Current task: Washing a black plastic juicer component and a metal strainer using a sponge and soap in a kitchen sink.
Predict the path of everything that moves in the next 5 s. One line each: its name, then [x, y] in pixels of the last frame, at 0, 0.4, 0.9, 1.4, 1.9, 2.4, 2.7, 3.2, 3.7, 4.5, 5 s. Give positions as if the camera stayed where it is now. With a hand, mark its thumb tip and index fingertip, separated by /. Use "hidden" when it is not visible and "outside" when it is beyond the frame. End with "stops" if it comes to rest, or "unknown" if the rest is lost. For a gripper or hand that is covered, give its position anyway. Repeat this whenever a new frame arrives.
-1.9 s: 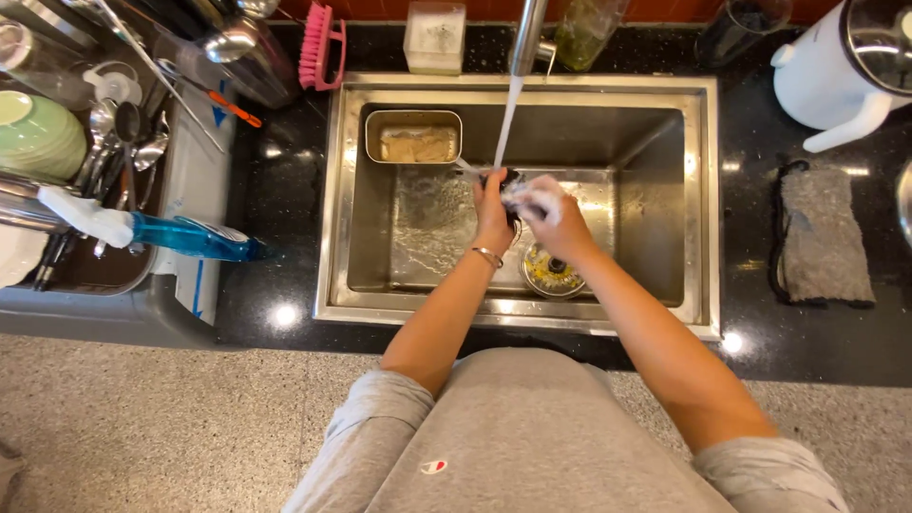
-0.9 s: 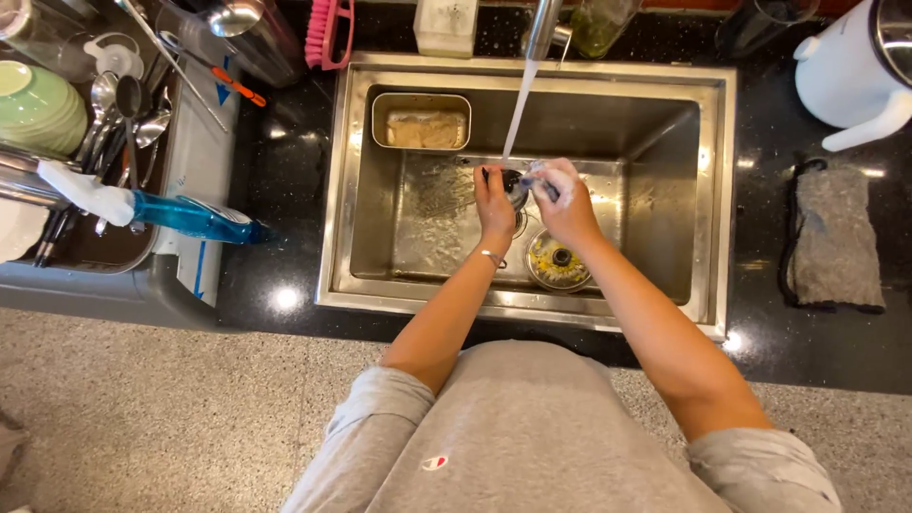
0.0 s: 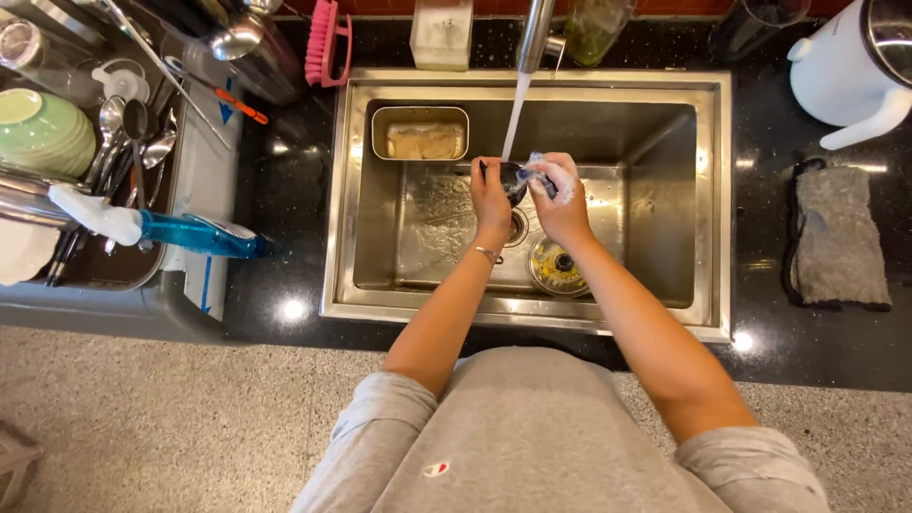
black plastic juicer component: [510, 181] [508, 183] [513, 177] [512, 167] [513, 177] [515, 182] [509, 190] [507, 194] [504, 195] [512, 208] [507, 200]
small blue cleaning brush: [542, 181] [538, 180] [543, 174] [545, 169] [532, 185] [544, 184] [539, 181] [533, 190] [524, 202] stops
left hand: [490, 159]/[497, 162] [490, 162]/[499, 163] [490, 154]/[500, 151] [494, 148]/[504, 144] [497, 155]/[507, 155] [491, 154]/[504, 173] [494, 158]/[507, 168] [497, 162]/[507, 187] [481, 159]/[506, 176] [489, 163]/[503, 194] [496, 164]/[507, 186]
right hand: [530, 185]/[528, 175] [519, 196]/[513, 186] [528, 184]/[525, 172] [537, 167]/[538, 156] [531, 178]/[526, 167] [532, 192]/[528, 180] [528, 186]/[540, 174] [520, 193]/[522, 182] [516, 209]/[515, 195] [518, 202]/[520, 189] [522, 211]/[518, 193]

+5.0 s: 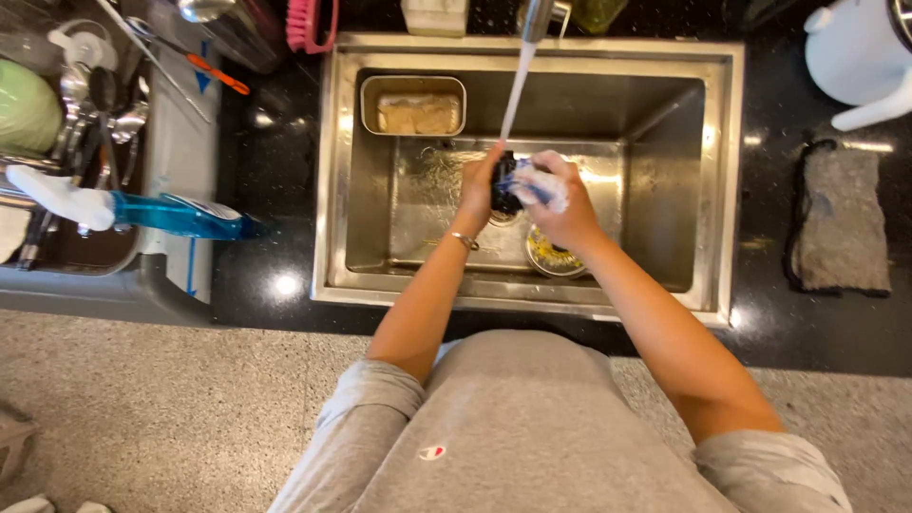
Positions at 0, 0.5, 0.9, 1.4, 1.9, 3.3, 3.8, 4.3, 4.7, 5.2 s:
black plastic juicer component: [507, 184] [506, 181] [509, 161] [514, 165] [503, 168] [491, 168] [489, 163] [500, 164] [496, 157] [499, 154]
small blue cleaning brush: [529, 188] [536, 168] [519, 188] [532, 178] [542, 176] [531, 171] [530, 151] [544, 144] [538, 158] [533, 168]
left hand: [497, 144]/[508, 169] [502, 142]/[509, 157] [487, 127]/[512, 146] [488, 139]/[509, 142] [470, 147]/[496, 142] [457, 139]/[495, 141] [452, 132]/[488, 130] [465, 127]/[500, 136] [462, 121]/[500, 130] [465, 118]/[493, 119]
right hand: [524, 196]/[521, 177] [522, 175]/[525, 159] [515, 191]/[511, 177] [520, 177]/[526, 165] [531, 173]/[542, 173] [516, 171]/[524, 168] [515, 152]/[521, 154] [532, 149]/[537, 153] [522, 159]/[530, 162] [512, 169]/[514, 163]

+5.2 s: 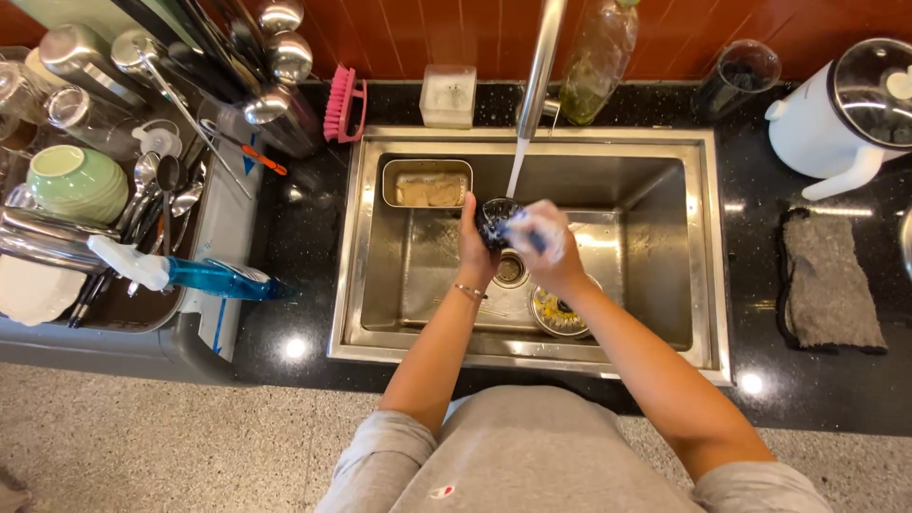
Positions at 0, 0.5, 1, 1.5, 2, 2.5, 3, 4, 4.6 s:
small blue cleaning brush: [529, 235] [526, 237] [581, 286] [586, 283] [526, 250] [528, 248] [530, 229] [530, 248] [594, 265]
left hand: [468, 195]/[492, 195] [460, 198]/[489, 201] [488, 195]/[514, 196] [480, 194]/[515, 207] [486, 208]/[506, 214] [486, 209]/[508, 222] [483, 217]/[510, 215] [480, 200]/[504, 198] [480, 191]/[509, 197]
right hand: [511, 236]/[512, 231] [516, 243]/[519, 237] [572, 283]/[579, 283] [573, 286]/[583, 282] [516, 252]/[515, 242] [521, 253]/[514, 241] [525, 233]/[525, 223] [523, 255]/[516, 245] [583, 264]/[590, 260]

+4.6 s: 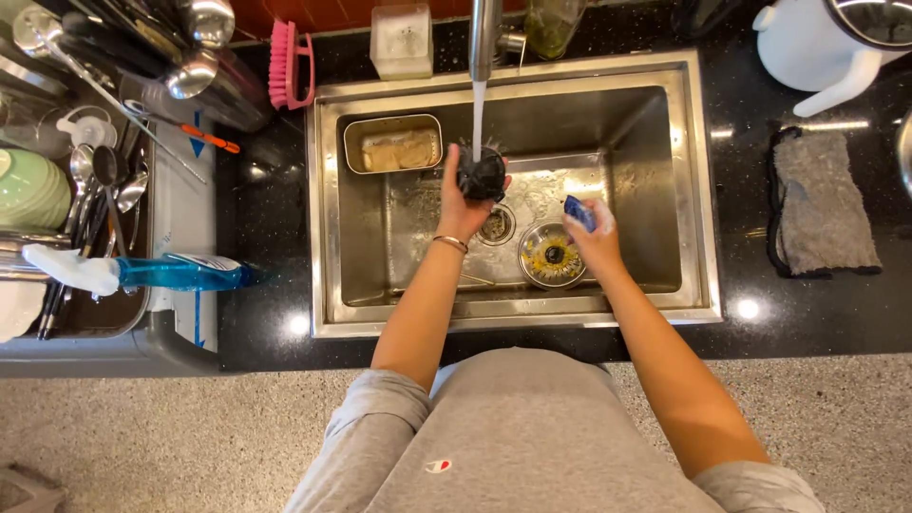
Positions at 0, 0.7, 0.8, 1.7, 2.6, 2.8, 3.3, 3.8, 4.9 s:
black plastic juicer component: [480, 172] [496, 188] [492, 190] [493, 189] [493, 198] [491, 190] [497, 172] [496, 176] [474, 193]
small blue cleaning brush: [579, 214] [532, 181] [520, 193] [530, 189] [518, 191] [510, 204] [581, 188] [582, 205] [527, 164]
left hand: [450, 146]/[482, 150] [476, 168]/[487, 169] [471, 172]/[480, 171] [480, 167]/[479, 174] [488, 172]/[487, 186] [482, 168]/[483, 182] [476, 150]/[487, 147] [481, 157]/[494, 158] [464, 171]/[466, 162]
right hand: [567, 215]/[574, 209] [513, 189]/[514, 178] [516, 186]/[518, 176] [512, 208]/[506, 195] [515, 202]/[504, 187] [507, 206]/[499, 192] [574, 180]/[585, 176] [570, 203]/[574, 203] [512, 163]/[521, 168]

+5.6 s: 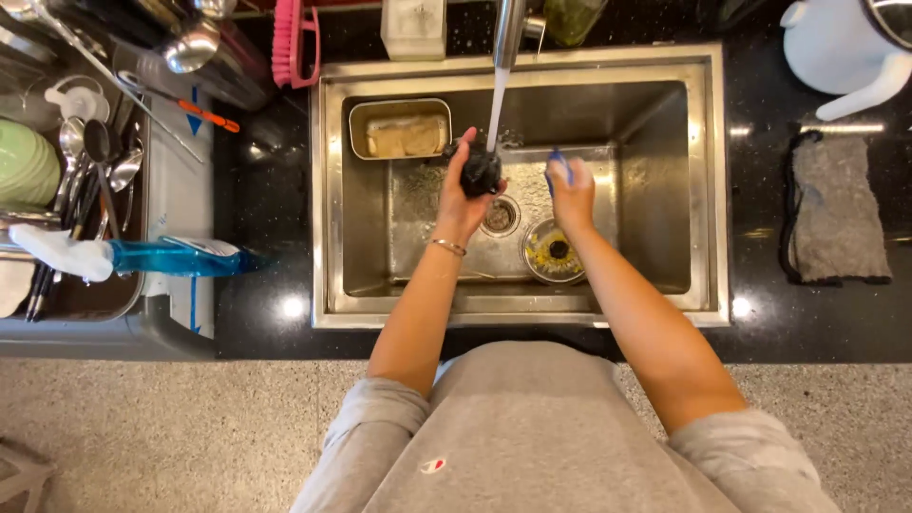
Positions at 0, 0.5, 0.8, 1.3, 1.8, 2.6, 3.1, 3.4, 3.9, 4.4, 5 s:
black plastic juicer component: [479, 170] [511, 165] [503, 166] [496, 172] [493, 173] [484, 165] [511, 166] [498, 168] [497, 170] [488, 175] [489, 184]
small blue cleaning brush: [560, 168] [558, 184] [534, 186] [542, 178] [520, 177] [586, 206] [543, 181] [529, 192] [514, 193] [527, 193] [529, 181]
left hand: [461, 147]/[472, 132] [494, 138]/[513, 150] [484, 138]/[501, 146] [460, 161]/[481, 144] [467, 171]/[482, 154] [459, 146]/[482, 131] [492, 143]/[510, 135] [475, 138]/[495, 142] [472, 143]/[491, 145] [463, 145]/[480, 152] [464, 151]/[483, 155]
right hand: [551, 164]/[554, 171] [550, 184]/[560, 174] [532, 187]/[530, 174] [534, 181]/[537, 169] [522, 174]/[525, 166] [579, 206]/[588, 201] [537, 178]/[543, 166] [526, 197]/[522, 183] [510, 194]/[504, 181] [526, 189]/[524, 177] [526, 179]/[520, 170]

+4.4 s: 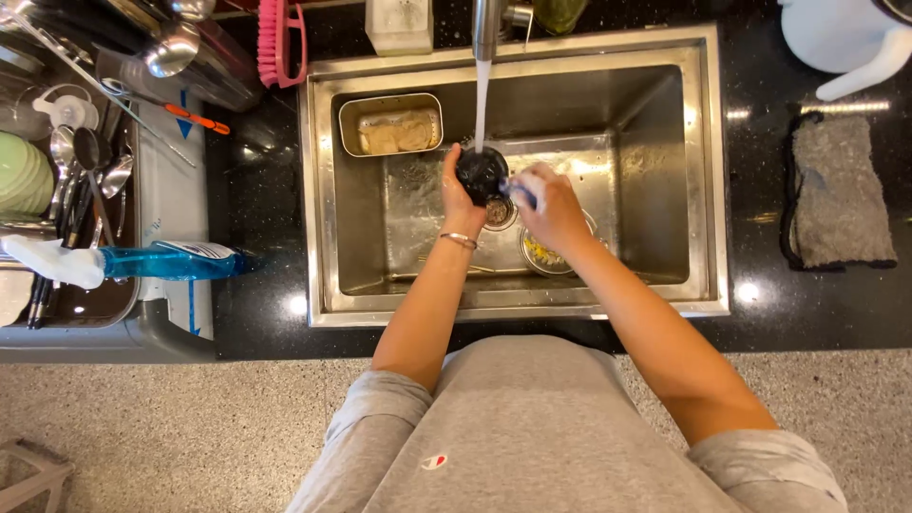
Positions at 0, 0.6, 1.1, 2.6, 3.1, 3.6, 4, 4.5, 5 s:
black plastic juicer component: [482, 174] [483, 183] [471, 163] [491, 172] [496, 161] [476, 162] [473, 168] [482, 167] [478, 149]
small blue cleaning brush: [520, 191] [521, 178] [525, 194] [528, 187] [568, 214] [524, 163] [505, 159] [521, 164] [556, 201]
left hand: [455, 145]/[472, 151] [456, 151]/[476, 154] [441, 137]/[465, 139] [466, 148]/[475, 150] [474, 152]/[486, 150] [469, 157]/[476, 157] [474, 163]/[477, 169] [469, 161]/[482, 165] [462, 157]/[468, 155]
right hand: [519, 186]/[516, 175] [518, 176]/[512, 168] [518, 202]/[515, 190] [524, 190]/[519, 180] [564, 213]/[571, 202] [519, 162]/[520, 151] [500, 158]/[502, 152] [514, 164]/[515, 154] [551, 201]/[554, 194]

